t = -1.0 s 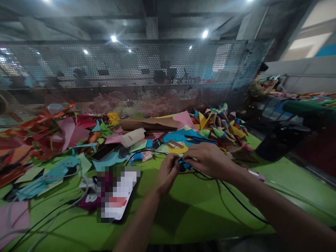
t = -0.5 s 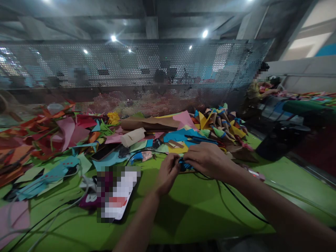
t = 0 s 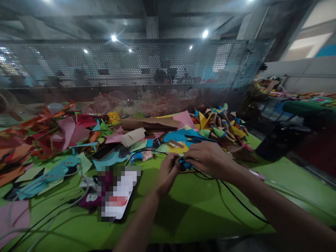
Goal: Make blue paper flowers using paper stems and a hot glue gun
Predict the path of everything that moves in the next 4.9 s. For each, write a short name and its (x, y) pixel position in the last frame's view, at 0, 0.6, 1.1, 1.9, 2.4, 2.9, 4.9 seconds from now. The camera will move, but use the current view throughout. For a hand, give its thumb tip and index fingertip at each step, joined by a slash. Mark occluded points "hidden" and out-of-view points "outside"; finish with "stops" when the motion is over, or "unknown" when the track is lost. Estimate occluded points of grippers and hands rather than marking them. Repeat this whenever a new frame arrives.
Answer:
blue paper flower: (184, 164) (182, 164) (182, 165) (182, 161) (180, 157) (182, 159) (177, 154)
left hand: (181, 161)/(182, 161) (181, 160)/(182, 161) (181, 160)/(182, 161) (176, 158)/(178, 158) (172, 156)/(175, 156) (176, 159)/(178, 157) (182, 162)/(176, 154)
right hand: (186, 160)/(186, 161) (186, 160)/(185, 161) (184, 159)/(184, 160) (190, 157)/(184, 155) (186, 160)/(184, 144) (182, 157)/(178, 151) unknown

